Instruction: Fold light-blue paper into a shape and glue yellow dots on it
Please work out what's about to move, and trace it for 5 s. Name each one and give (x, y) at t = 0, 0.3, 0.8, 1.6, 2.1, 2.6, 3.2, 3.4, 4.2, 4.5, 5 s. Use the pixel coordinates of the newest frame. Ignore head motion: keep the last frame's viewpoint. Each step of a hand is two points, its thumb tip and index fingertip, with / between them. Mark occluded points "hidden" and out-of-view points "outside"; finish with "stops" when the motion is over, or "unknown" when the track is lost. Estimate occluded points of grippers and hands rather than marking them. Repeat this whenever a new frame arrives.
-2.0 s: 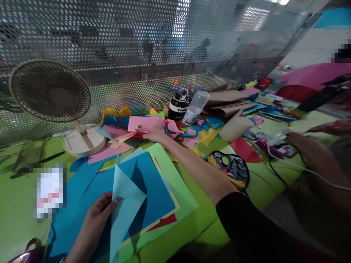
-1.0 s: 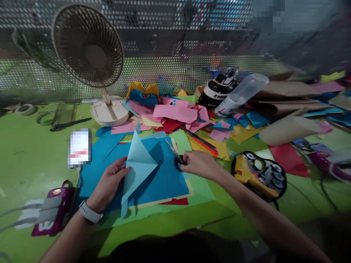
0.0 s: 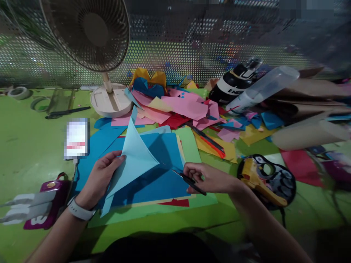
light-blue folded paper: (135, 161) (138, 163) (141, 164) (141, 164) (142, 166) (144, 170) (147, 172) (150, 173) (151, 174) (151, 183) (149, 192)
black-handled scissors: (188, 180) (184, 182) (182, 182) (181, 182) (178, 183) (176, 184) (174, 184) (172, 184) (171, 183) (176, 183) (178, 178)
left hand: (128, 157)/(126, 154) (130, 159)/(128, 156) (133, 161)/(131, 158) (131, 160)/(129, 158) (133, 163)/(132, 159) (135, 165)/(135, 161) (137, 168)/(138, 164) (138, 168)/(139, 165) (140, 171)/(142, 167) (137, 175)/(139, 169) (121, 173)/(131, 172)
right hand: (185, 193)/(189, 180) (183, 197)/(188, 184) (183, 198)/(188, 186) (183, 195)/(188, 185) (181, 197)/(185, 186) (179, 199)/(183, 188) (177, 200)/(181, 188) (174, 200)/(179, 188) (172, 198)/(179, 187) (179, 185)/(181, 181) (197, 186)/(189, 182)

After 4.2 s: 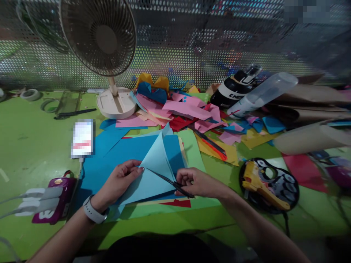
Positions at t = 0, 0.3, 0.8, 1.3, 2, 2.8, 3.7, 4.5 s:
light-blue folded paper: (155, 173) (155, 181) (153, 188) (153, 187) (153, 186) (146, 180) (148, 186) (150, 173)
black-handled scissors: (173, 183) (179, 182) (181, 177) (179, 175) (179, 175) (193, 159) (204, 158) (204, 158)
left hand: (144, 170)/(145, 167) (142, 172)/(144, 167) (128, 169)/(136, 170) (138, 174)/(139, 166) (137, 175)/(138, 167) (134, 167)/(135, 155) (144, 175)/(151, 167) (161, 156)/(163, 154)
right hand: (175, 197)/(181, 187) (182, 184)/(183, 181) (199, 183)/(191, 179) (192, 180)/(189, 175) (190, 181)/(188, 174) (198, 164)/(202, 163) (158, 173)/(162, 175) (162, 162)/(160, 161)

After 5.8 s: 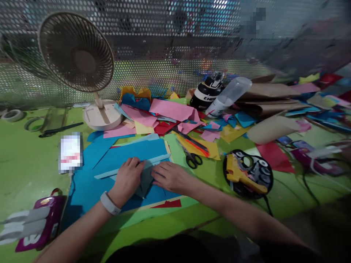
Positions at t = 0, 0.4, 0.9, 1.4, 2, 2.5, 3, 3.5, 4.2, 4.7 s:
left hand: (141, 169)/(145, 162) (134, 176)/(143, 168) (134, 177)/(143, 171) (133, 176)/(141, 169) (134, 178)/(142, 167) (138, 177)/(141, 165) (133, 175)/(141, 166) (134, 174)/(139, 168) stops
right hand: (153, 184)/(152, 175) (152, 178)/(149, 170) (150, 181)/(149, 170) (147, 193)/(146, 175) (152, 184)/(145, 168) (155, 182)/(145, 166) (151, 177)/(146, 176) (147, 170)/(149, 175) (147, 173)/(149, 177) (147, 173)/(148, 176)

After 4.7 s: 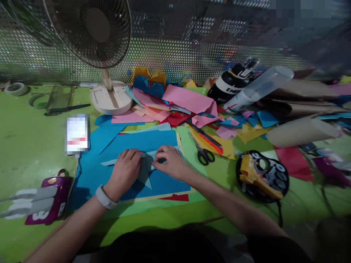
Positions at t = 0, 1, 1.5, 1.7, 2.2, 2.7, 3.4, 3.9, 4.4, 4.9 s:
light-blue folded paper: (147, 164) (145, 164) (146, 163) (147, 163) (146, 160) (146, 160) (147, 160) (147, 157) stops
left hand: (139, 160)/(144, 155) (136, 160)/(144, 152) (136, 161)/(145, 154) (136, 163)/(145, 155) (144, 173)/(146, 155) (142, 175)/(145, 166) (142, 174)/(147, 155) (146, 177)/(150, 160) stops
right hand: (155, 163)/(156, 166) (152, 162)/(155, 165) (152, 158)/(156, 163) (152, 158)/(155, 162) (151, 157)/(155, 161) (151, 156)/(155, 161) (152, 156)/(155, 160) (152, 156)/(155, 160) (152, 156)/(155, 160) (145, 182)/(147, 159)

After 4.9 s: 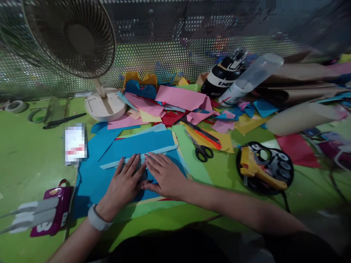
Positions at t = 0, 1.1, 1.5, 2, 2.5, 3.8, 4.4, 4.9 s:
light-blue folded paper: (143, 161) (146, 164) (146, 165) (144, 167) (142, 167) (149, 168) (152, 162) (155, 158)
left hand: (145, 180)/(147, 164) (157, 167)/(146, 181) (156, 167)/(145, 182) (145, 171)/(135, 188) (132, 177)/(135, 161) (142, 179)/(146, 162) (145, 180)/(150, 156) (157, 168)/(155, 162)
right hand: (143, 185)/(144, 163) (155, 190)/(151, 163) (155, 190)/(152, 162) (156, 190)/(152, 162) (158, 188)/(149, 163) (158, 175)/(148, 158) (157, 167)/(150, 165) (155, 164)/(153, 163)

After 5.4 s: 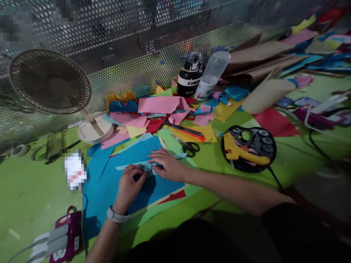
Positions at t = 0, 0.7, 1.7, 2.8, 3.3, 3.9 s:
left hand: (147, 172)/(145, 177) (147, 173)/(145, 178) (150, 180)/(148, 178) (146, 176)/(146, 172) (147, 180)/(149, 178) (151, 190)/(153, 175)
right hand: (152, 168)/(147, 165) (152, 165)/(148, 164) (152, 164)/(148, 166) (152, 168)/(148, 168) (154, 172)/(147, 174) (155, 166)/(149, 170)

